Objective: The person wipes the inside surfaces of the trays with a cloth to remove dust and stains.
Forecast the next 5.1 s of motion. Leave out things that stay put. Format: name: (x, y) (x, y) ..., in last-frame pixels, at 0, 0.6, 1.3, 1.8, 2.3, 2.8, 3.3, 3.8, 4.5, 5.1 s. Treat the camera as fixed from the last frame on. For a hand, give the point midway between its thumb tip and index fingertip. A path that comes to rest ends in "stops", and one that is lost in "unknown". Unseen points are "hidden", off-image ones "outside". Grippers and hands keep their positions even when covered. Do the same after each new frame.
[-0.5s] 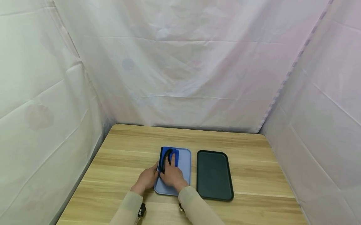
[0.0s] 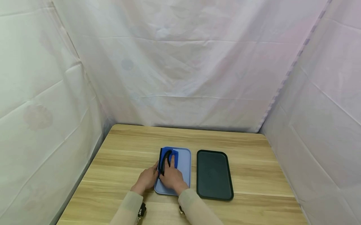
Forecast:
blue cloth with black trim: (168, 161) (167, 164) (167, 167) (167, 169) (168, 170) (169, 170) (172, 171) (175, 171) (178, 170) (179, 166)
right hand: (162, 167) (162, 171) (161, 175) (161, 177) (163, 178) (166, 179) (169, 180) (172, 179) (174, 177) (175, 174)

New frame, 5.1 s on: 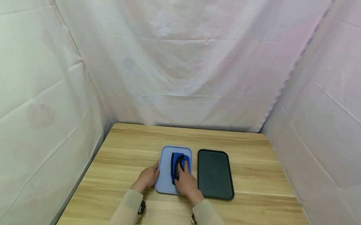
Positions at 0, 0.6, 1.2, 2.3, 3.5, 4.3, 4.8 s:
blue cloth with black trim: (180, 166) (180, 163) (180, 160) (178, 158) (172, 158) stops
right hand: (176, 173) (177, 169) (177, 166) (174, 164) (167, 163) stops

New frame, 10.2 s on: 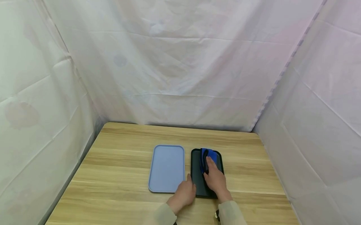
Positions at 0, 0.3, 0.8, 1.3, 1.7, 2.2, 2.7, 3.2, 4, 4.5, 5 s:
right hand: (206, 166) (206, 167) (208, 164) (207, 164) (206, 165) (203, 164) (201, 165) (199, 165) (200, 167) (200, 169) (200, 172)

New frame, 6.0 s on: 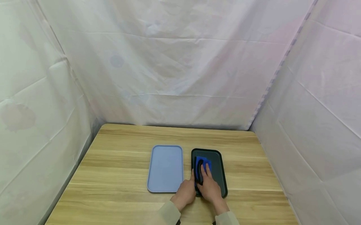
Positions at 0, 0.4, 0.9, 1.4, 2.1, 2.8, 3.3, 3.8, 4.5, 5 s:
blue cloth with black trim: (202, 170) (202, 171) (203, 172) (204, 172) (208, 173) (211, 173) (212, 172) (212, 169) (212, 164) (212, 162)
right hand: (199, 176) (199, 177) (201, 177) (204, 177) (209, 178) (211, 177) (212, 176) (212, 172) (212, 167) (211, 165)

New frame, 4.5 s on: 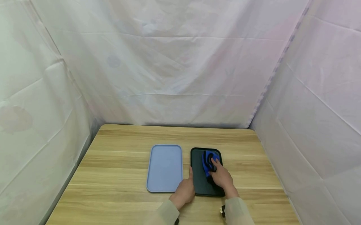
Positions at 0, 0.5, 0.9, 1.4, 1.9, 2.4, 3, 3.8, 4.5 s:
blue cloth with black trim: (211, 163) (211, 161) (211, 160) (210, 160) (207, 160) (204, 159) (201, 159) (201, 160) (202, 164)
right hand: (211, 166) (211, 164) (209, 164) (207, 165) (203, 164) (200, 163) (198, 163) (198, 165) (198, 170)

